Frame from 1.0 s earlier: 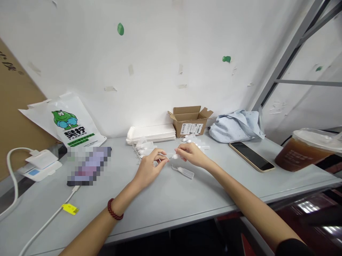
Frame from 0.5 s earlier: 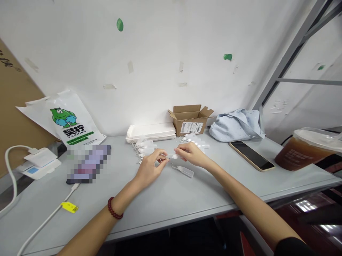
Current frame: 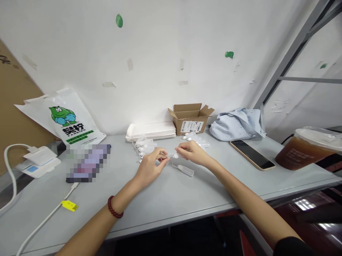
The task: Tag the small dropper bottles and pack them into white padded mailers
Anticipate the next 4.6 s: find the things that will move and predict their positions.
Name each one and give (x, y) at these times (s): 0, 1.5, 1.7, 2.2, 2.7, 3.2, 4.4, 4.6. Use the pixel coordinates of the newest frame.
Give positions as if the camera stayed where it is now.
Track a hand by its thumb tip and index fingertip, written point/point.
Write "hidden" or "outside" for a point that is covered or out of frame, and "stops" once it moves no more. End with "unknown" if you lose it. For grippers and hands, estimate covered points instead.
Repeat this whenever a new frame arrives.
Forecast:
small clear dropper bottle with white cap: (186, 170) (186, 170) (186, 170) (186, 170) (186, 170) (186, 170) (183, 166) (179, 160)
left hand: (168, 158)/(167, 156) (168, 159)/(165, 158) (165, 155)/(166, 155) (169, 163)/(171, 169) (171, 163)/(172, 166) (170, 159)/(169, 165) unknown
right hand: (176, 149)/(185, 158) (174, 149)/(181, 158) (176, 144)/(182, 154) (173, 150)/(178, 160) (174, 149)/(180, 158) (172, 148)/(181, 159) (181, 168)/(184, 166) (178, 161)/(178, 161)

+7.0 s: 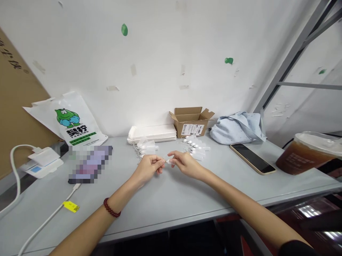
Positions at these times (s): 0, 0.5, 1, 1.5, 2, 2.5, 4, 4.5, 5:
small clear dropper bottle with white cap: (174, 161) (174, 159) (173, 162) (172, 163) (153, 144) (148, 145) hidden hidden hidden
small clear dropper bottle with white cap: hidden hidden hidden hidden hidden (196, 156) (178, 164) (179, 158) (179, 159)
left hand: (167, 160)/(165, 166) (164, 164)/(164, 161) (165, 162)/(163, 165) (166, 163)/(164, 167) (146, 145)/(147, 146) (137, 145)/(139, 139) (165, 153)/(166, 158) (167, 156)/(167, 161) (168, 156)/(167, 163)
right hand: (172, 159)/(167, 157) (170, 157)/(167, 153) (170, 159)/(167, 156) (171, 160)/(168, 157) (172, 158)/(170, 147) (192, 148)/(190, 147) (173, 163)/(170, 164) (174, 158)/(170, 160) (173, 159)/(170, 160)

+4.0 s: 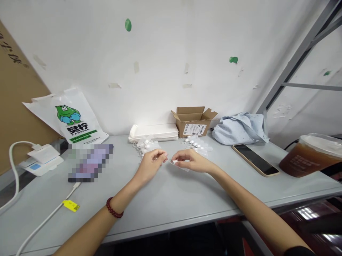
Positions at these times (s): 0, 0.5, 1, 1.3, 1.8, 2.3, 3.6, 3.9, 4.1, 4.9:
small clear dropper bottle with white cap: (181, 164) (182, 158) (181, 159) (182, 159) (180, 159) (179, 160) (174, 151) (175, 151) (175, 151) (173, 156)
left hand: (168, 153)/(168, 157) (170, 156)/(169, 161) (171, 156)/(169, 162) (170, 156)/(170, 162) (171, 158)/(169, 164) (171, 158)/(169, 164) (165, 152)/(163, 158) (164, 152)/(163, 156) (160, 149)/(162, 154) (166, 157)/(163, 161)
right hand: (176, 163)/(172, 164) (176, 158)/(172, 160) (176, 159)/(173, 160) (175, 159)/(172, 159) (175, 160)/(171, 153) (174, 161)/(170, 155) (178, 155)/(178, 159) (179, 154)/(182, 158) (179, 154)/(180, 158) (177, 158)/(175, 159)

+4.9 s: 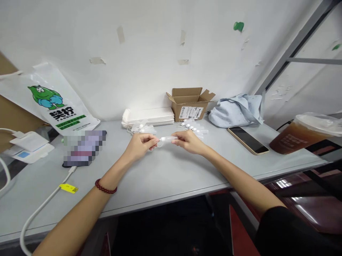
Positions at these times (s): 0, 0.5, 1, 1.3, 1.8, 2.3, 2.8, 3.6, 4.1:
small clear dropper bottle with white cap: (168, 139) (157, 131) (146, 139) (146, 140) (147, 140) hidden hidden hidden hidden
small clear dropper bottle with white cap: hidden hidden (196, 136) (196, 136) (195, 137) (185, 139) (178, 151) stops
left hand: (161, 140)/(159, 144) (149, 133)/(147, 138) (140, 136)/(136, 141) (140, 139)/(135, 145) (141, 130)/(140, 137) (166, 143)/(166, 147) (166, 141)/(164, 147) (167, 142)/(164, 150) (167, 142)/(163, 150)
right hand: (173, 141)/(171, 142) (174, 137)/(171, 132) (191, 126)/(189, 126) (194, 132)/(194, 130) (194, 139)/(192, 138) (183, 139)/(181, 139) (174, 149)/(172, 149) stops

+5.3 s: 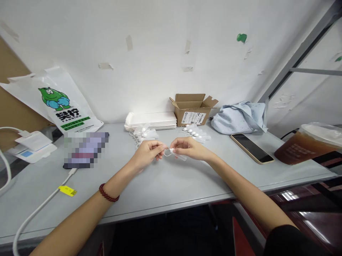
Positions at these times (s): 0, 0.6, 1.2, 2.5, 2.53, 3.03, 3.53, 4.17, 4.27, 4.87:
small clear dropper bottle with white cap: (179, 154) (177, 148) (171, 145) (177, 140) (177, 140) (156, 131) (150, 148) (149, 148) (149, 148) hidden
small clear dropper bottle with white cap: hidden hidden hidden hidden hidden hidden (198, 139) (198, 139) (198, 140) (190, 144)
left hand: (168, 146)/(164, 154) (167, 146)/(166, 152) (164, 142)/(161, 149) (155, 133)/(155, 139) (154, 133)/(154, 138) (148, 133)/(146, 137) (144, 146)/(139, 150) (137, 137)/(134, 145) (140, 137)/(138, 146) (154, 140)/(148, 151)
right hand: (173, 151)/(172, 151) (170, 147)/(173, 143) (170, 145)/(175, 154) (177, 140)/(175, 147) (177, 140)/(175, 147) (189, 126)/(186, 134) (198, 125)/(195, 125) (203, 137)/(201, 136) (203, 139)/(201, 138) (190, 146)/(190, 146)

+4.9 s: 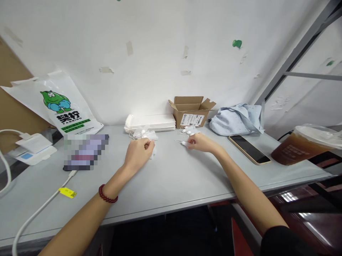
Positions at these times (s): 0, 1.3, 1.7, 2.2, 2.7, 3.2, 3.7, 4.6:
small clear dropper bottle with white cap: (188, 145) (176, 146) (175, 149) (174, 149) (173, 143) (176, 139) (171, 143) (170, 143)
left hand: (153, 142)/(148, 152) (163, 142)/(159, 150) (164, 143)/(161, 151) (164, 143)/(161, 151) (161, 142)/(158, 152) (155, 135)/(158, 139) (158, 138)/(159, 147) (158, 137)/(156, 149)
right hand: (188, 147)/(189, 147) (176, 151)/(176, 146) (174, 154)/(175, 149) (173, 154)/(174, 150) (175, 149)/(174, 147) (180, 146)/(175, 141) (175, 149)/(171, 144) (172, 150)/(170, 145)

